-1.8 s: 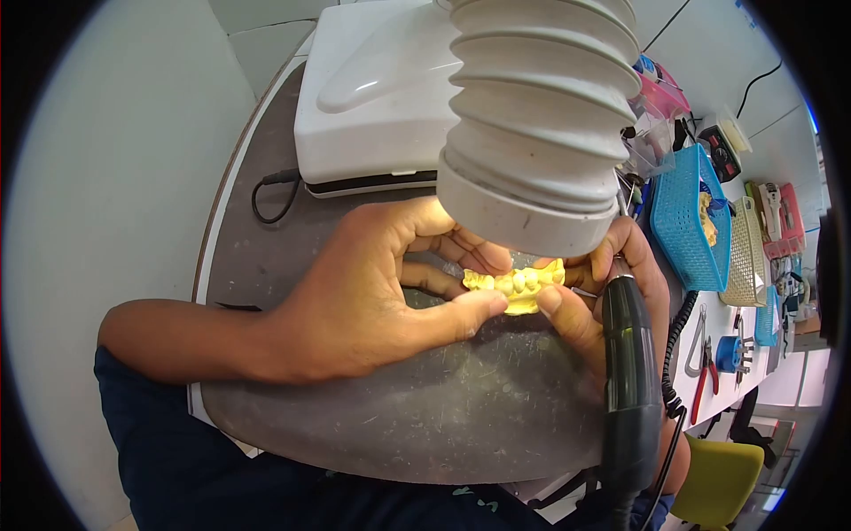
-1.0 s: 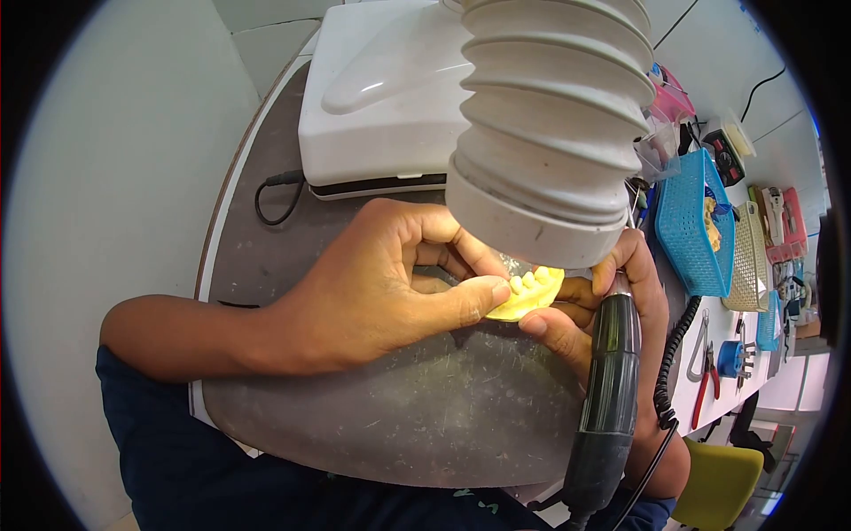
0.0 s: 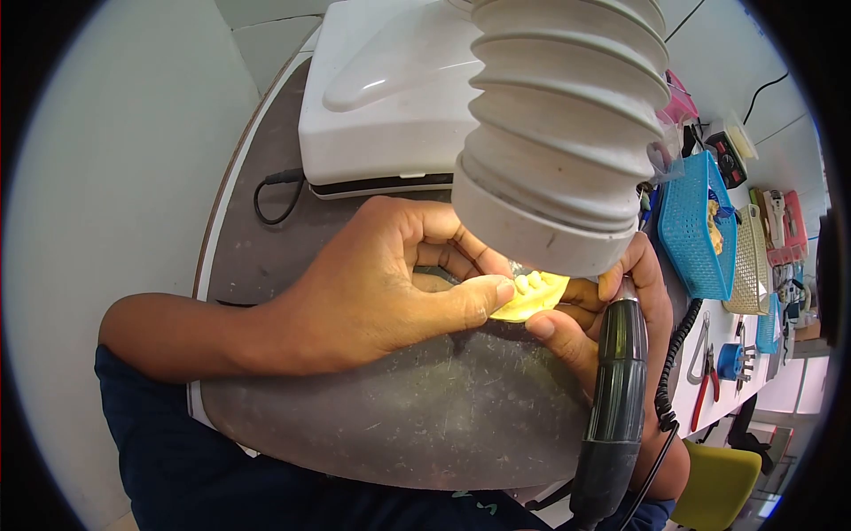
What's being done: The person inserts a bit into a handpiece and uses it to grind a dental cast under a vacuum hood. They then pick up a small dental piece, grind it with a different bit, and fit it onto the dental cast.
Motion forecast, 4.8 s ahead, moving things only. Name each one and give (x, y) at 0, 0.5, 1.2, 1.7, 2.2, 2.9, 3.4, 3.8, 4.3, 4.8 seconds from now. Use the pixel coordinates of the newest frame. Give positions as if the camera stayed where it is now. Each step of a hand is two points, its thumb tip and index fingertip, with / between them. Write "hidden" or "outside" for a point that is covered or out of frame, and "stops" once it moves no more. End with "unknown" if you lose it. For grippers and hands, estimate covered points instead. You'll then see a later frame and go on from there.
yellow partial dental cast: (532, 297) (531, 294) (539, 299) (535, 301) (533, 296) (535, 301) (531, 303) (532, 300) (533, 291) (538, 313)
black rotary handpiece: (616, 398) (622, 399) (645, 391) (657, 383) (662, 375) (640, 398) (631, 401) (639, 401) (614, 408) (575, 428)
left hand: (511, 287)/(496, 277) (511, 299)/(512, 246) (488, 316)/(513, 279) (489, 320)/(514, 269) (491, 321)/(512, 236) (509, 295)/(509, 243) (514, 293)/(501, 283) (512, 286)/(504, 283) (502, 288)/(497, 273) (505, 303)/(522, 251)
right hand: (533, 312)/(601, 275) (539, 309)/(606, 275) (548, 307)/(615, 277) (555, 300)/(614, 274) (554, 296)/(605, 270) (543, 311)/(612, 281) (532, 313)/(601, 281) (539, 308)/(609, 279) (545, 313)/(614, 285) (544, 357)/(576, 367)

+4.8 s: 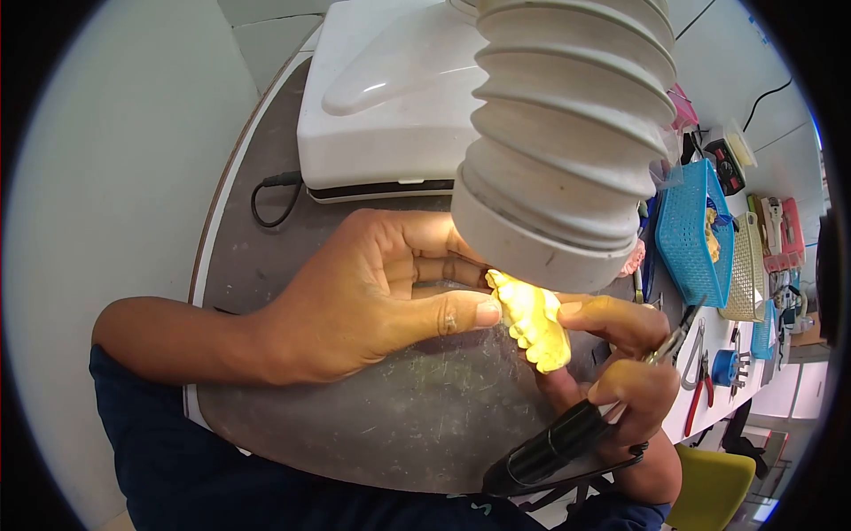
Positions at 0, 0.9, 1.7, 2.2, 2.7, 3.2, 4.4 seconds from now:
yellow partial dental cast: (533, 323) (533, 332) (530, 335) (534, 335) (543, 340) (546, 317) hidden
black rotary handpiece: (568, 435) (572, 441) (569, 442) (572, 440) (577, 449) (592, 426) (588, 413)
left hand: (501, 313)/(519, 261) (510, 306)/(537, 248) unknown
right hand: (539, 365)/(570, 375) (524, 373)/(594, 394) (521, 376)/(592, 397) (524, 375)/(587, 391) (532, 388)/(581, 392) (539, 345)/(605, 342) (525, 339)/(598, 332)

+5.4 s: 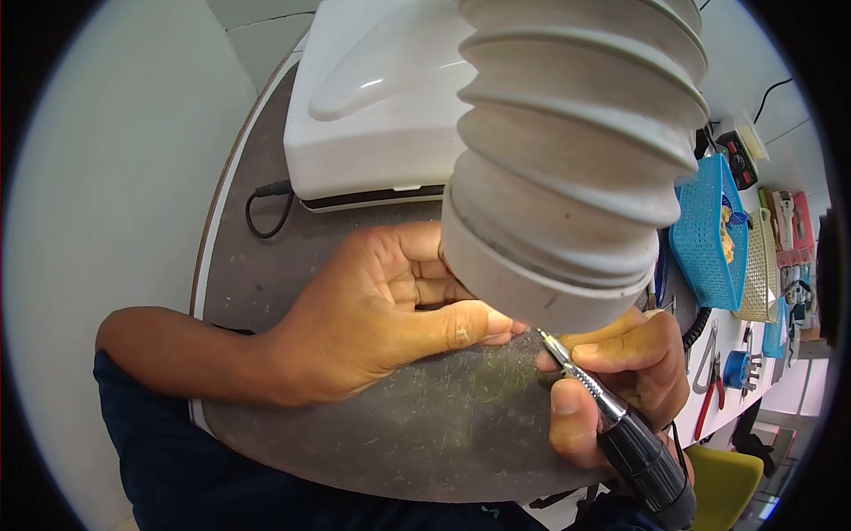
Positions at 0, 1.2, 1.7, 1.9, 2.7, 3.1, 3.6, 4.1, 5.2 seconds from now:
black rotary handpiece: (630, 445) (626, 440) (633, 442) (628, 440) (709, 421) (643, 492) (606, 474) (599, 462) (601, 451)
small dental crown: hidden hidden hidden hidden (519, 336) (513, 352) (502, 347) stops
left hand: (500, 325)/(517, 284) (497, 330)/(518, 283) (494, 330)/(518, 281) (496, 328)/(519, 280) (501, 346)/(517, 311) (495, 364)/(512, 336) (486, 364)/(513, 322) (495, 366)/(515, 325) (499, 358)/(503, 318)
right hand: (544, 396)/(587, 344) (539, 407)/(581, 353) (544, 404)/(585, 350) (543, 405)/(584, 350) (676, 364)/(674, 319) (572, 425)/(640, 388) (528, 431)/(579, 391) (523, 426)/(569, 385) (529, 408)/(557, 396)

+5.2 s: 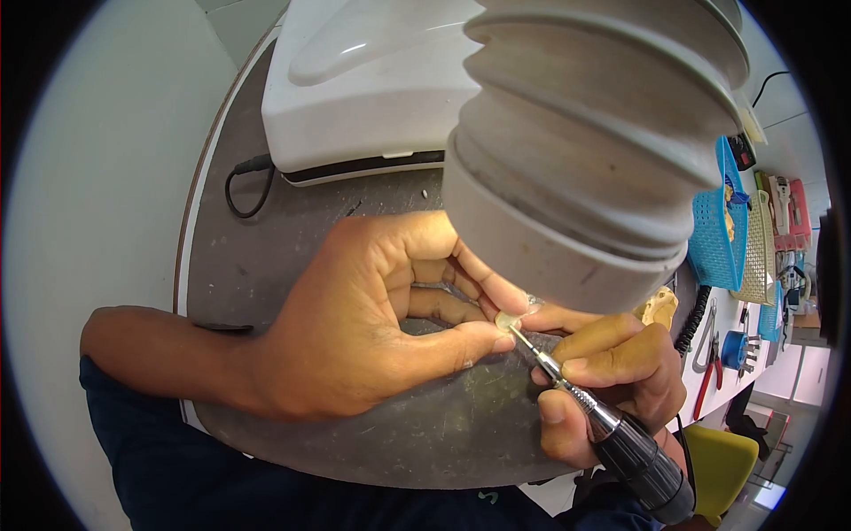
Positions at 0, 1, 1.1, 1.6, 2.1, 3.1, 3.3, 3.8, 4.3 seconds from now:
yellow partial dental cast: (530, 284) (530, 284) (530, 284) (530, 284) (540, 262) (545, 341) (545, 359) (548, 367) (555, 371)
black rotary handpiece: (622, 442) (760, 378) (729, 351) (678, 336) (680, 338) (684, 343) stops
small dental crown: (507, 321) (515, 382) (516, 389) (506, 277) (495, 282) (526, 362) (532, 378) (552, 387) (540, 393)
left hand: (502, 338)/(505, 294) (503, 420)/(516, 408) (504, 398)/(514, 381) (506, 267)/(511, 252) (489, 297)/(498, 259) (517, 385)/(556, 350) (507, 399)/(550, 357) (509, 419)/(549, 369) (516, 409)/(524, 372)
right hand: (536, 392)/(567, 379) (733, 381)/(715, 379) (702, 374)/(702, 358) (667, 360)/(695, 351) (583, 303)/(595, 266) (551, 393)/(580, 352) (544, 406)/(571, 365) (564, 407)/(558, 370) (591, 394)/(570, 359)

